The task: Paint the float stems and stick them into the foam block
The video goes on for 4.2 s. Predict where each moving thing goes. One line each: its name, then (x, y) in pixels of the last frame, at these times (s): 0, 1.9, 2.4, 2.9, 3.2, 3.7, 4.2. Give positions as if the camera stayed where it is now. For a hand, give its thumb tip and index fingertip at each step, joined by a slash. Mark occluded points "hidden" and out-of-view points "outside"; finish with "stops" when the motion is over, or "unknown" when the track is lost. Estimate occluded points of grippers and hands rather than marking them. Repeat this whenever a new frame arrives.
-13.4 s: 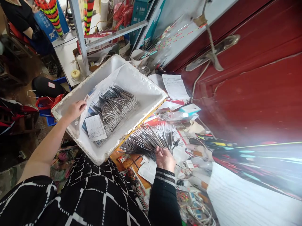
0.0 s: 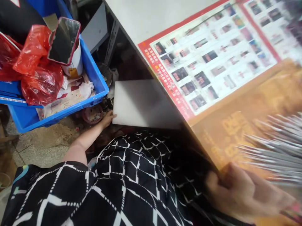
white foam block: (145, 104) (130, 71) stops
right hand: (208, 169)/(227, 165) (215, 181)/(245, 169) (217, 179)/(241, 170) (214, 177)/(238, 168) (209, 170)/(232, 165) (213, 169)/(232, 162) (213, 169)/(234, 162)

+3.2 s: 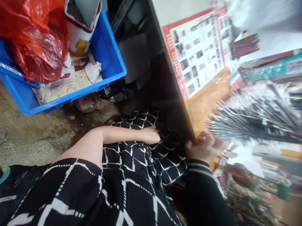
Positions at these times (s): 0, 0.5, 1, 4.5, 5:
left hand: (156, 139)/(154, 142) (151, 130)/(150, 132) (153, 122)/(152, 124) (156, 127)/(157, 130) (156, 126)/(156, 128)

